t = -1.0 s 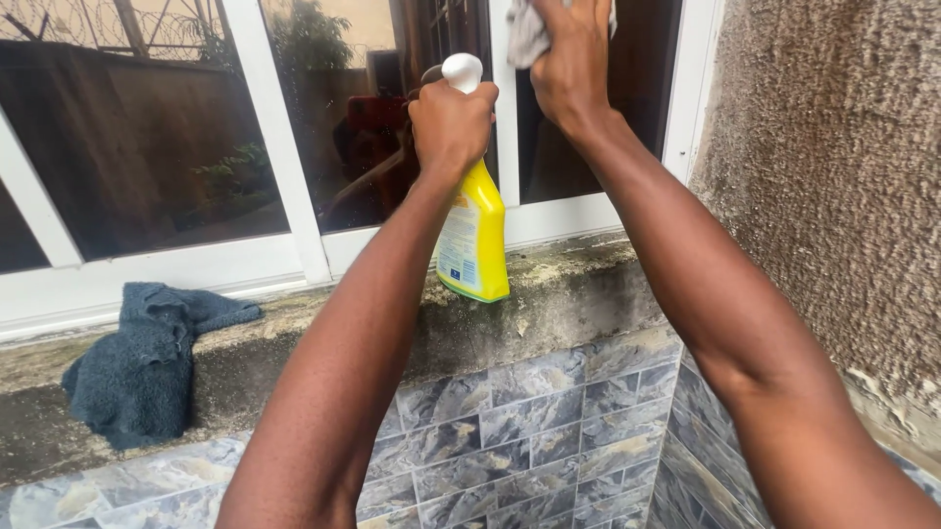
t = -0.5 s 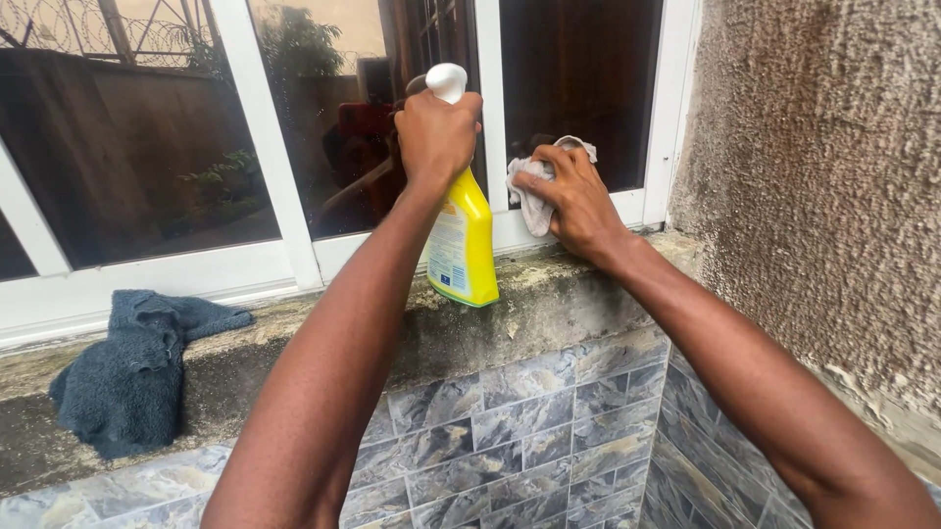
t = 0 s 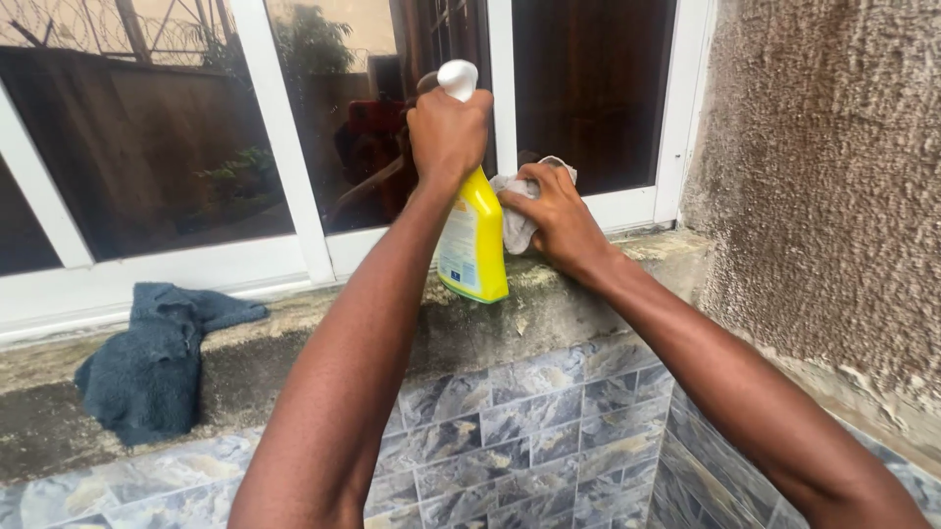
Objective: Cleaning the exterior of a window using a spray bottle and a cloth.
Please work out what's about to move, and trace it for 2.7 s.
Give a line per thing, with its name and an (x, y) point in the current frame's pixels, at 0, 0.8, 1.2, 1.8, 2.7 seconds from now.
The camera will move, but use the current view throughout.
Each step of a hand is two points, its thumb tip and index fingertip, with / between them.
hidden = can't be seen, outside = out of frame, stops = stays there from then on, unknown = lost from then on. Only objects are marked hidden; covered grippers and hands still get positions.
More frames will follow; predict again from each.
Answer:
light grey cloth: (526, 203) (520, 120) (521, 161) outside (532, 8)
right hand: (539, 230)/(500, 198) (526, 146)/(501, 108) (523, 184)/(501, 144) outside (543, 19)/outside

